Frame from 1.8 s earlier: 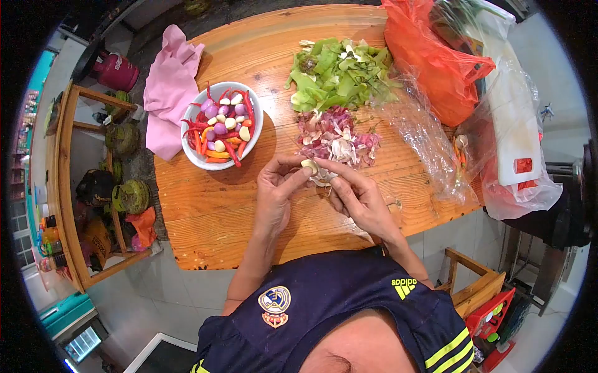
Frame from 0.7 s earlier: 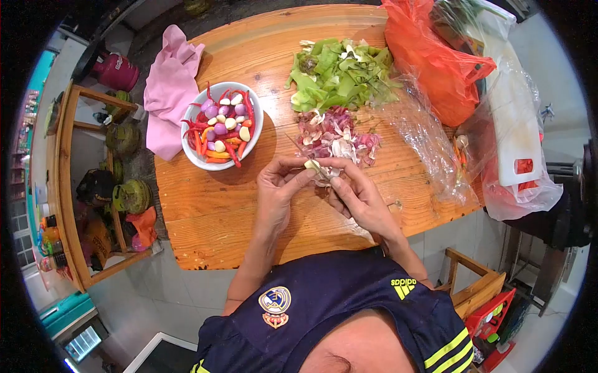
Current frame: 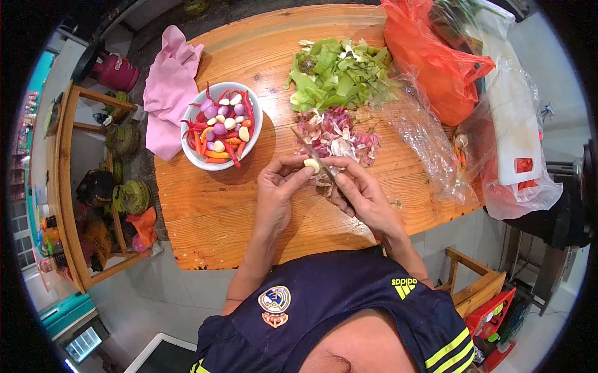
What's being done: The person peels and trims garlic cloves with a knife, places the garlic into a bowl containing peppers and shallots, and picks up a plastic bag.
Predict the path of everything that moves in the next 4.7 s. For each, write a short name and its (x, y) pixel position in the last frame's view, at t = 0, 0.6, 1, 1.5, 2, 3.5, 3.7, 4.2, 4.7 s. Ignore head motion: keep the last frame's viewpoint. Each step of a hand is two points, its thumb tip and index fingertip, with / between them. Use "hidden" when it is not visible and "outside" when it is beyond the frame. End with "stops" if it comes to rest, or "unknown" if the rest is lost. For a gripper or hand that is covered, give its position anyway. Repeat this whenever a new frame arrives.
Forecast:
peeled garlic clove: (311, 165) (310, 165) (312, 165) (313, 166) (314, 170) (328, 171) (329, 169) (314, 173) (319, 179)
black-handled kitchen knife: (328, 173) (326, 176) (331, 174) (329, 181) (331, 183) (375, 179) (367, 179) (377, 170) (364, 183)
left hand: (309, 171)/(304, 159) (306, 170)/(305, 155) (305, 170)/(306, 154) (307, 170)/(309, 155) (308, 172)/(312, 157) (327, 176)/(324, 165) (328, 171)/(328, 166) (308, 172)/(324, 167) (315, 179)/(319, 174)
right hand: (338, 177)/(321, 165) (336, 180)/(319, 165) (341, 174)/(323, 163) (334, 181)/(320, 169) (335, 183)/(323, 166) (357, 188)/(372, 172) (350, 190)/(363, 173) (361, 166)/(366, 169) (354, 181)/(352, 178)

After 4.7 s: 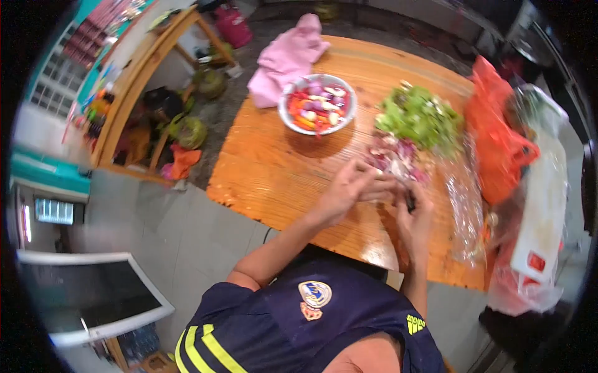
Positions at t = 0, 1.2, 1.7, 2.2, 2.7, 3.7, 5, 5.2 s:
peeled garlic clove: (377, 173) (300, 87) (299, 90) hidden hidden hidden hidden hidden
black-handled kitchen knife: (407, 194) (433, 186) (431, 185) (437, 192) (446, 203) (407, 226) stops
clear plastic bag: (462, 205) (462, 205) (462, 205) (462, 205) (462, 205) (462, 205) (286, 140) (320, 174)
left hand: (374, 170)/(378, 170) (295, 78)/(298, 81) (291, 79)/(297, 83) (299, 99)/(296, 96) (299, 95)/(303, 84) (354, 110)/(362, 118) (277, 133)/(252, 102) (305, 168)/(304, 152)
right hand: (400, 192)/(399, 190) (428, 193)/(434, 181) (427, 191)/(435, 178) (430, 192)/(438, 180) (437, 205)/(447, 194) (456, 206)/(463, 204) (311, 211)/(329, 197) (335, 226)/(351, 218)

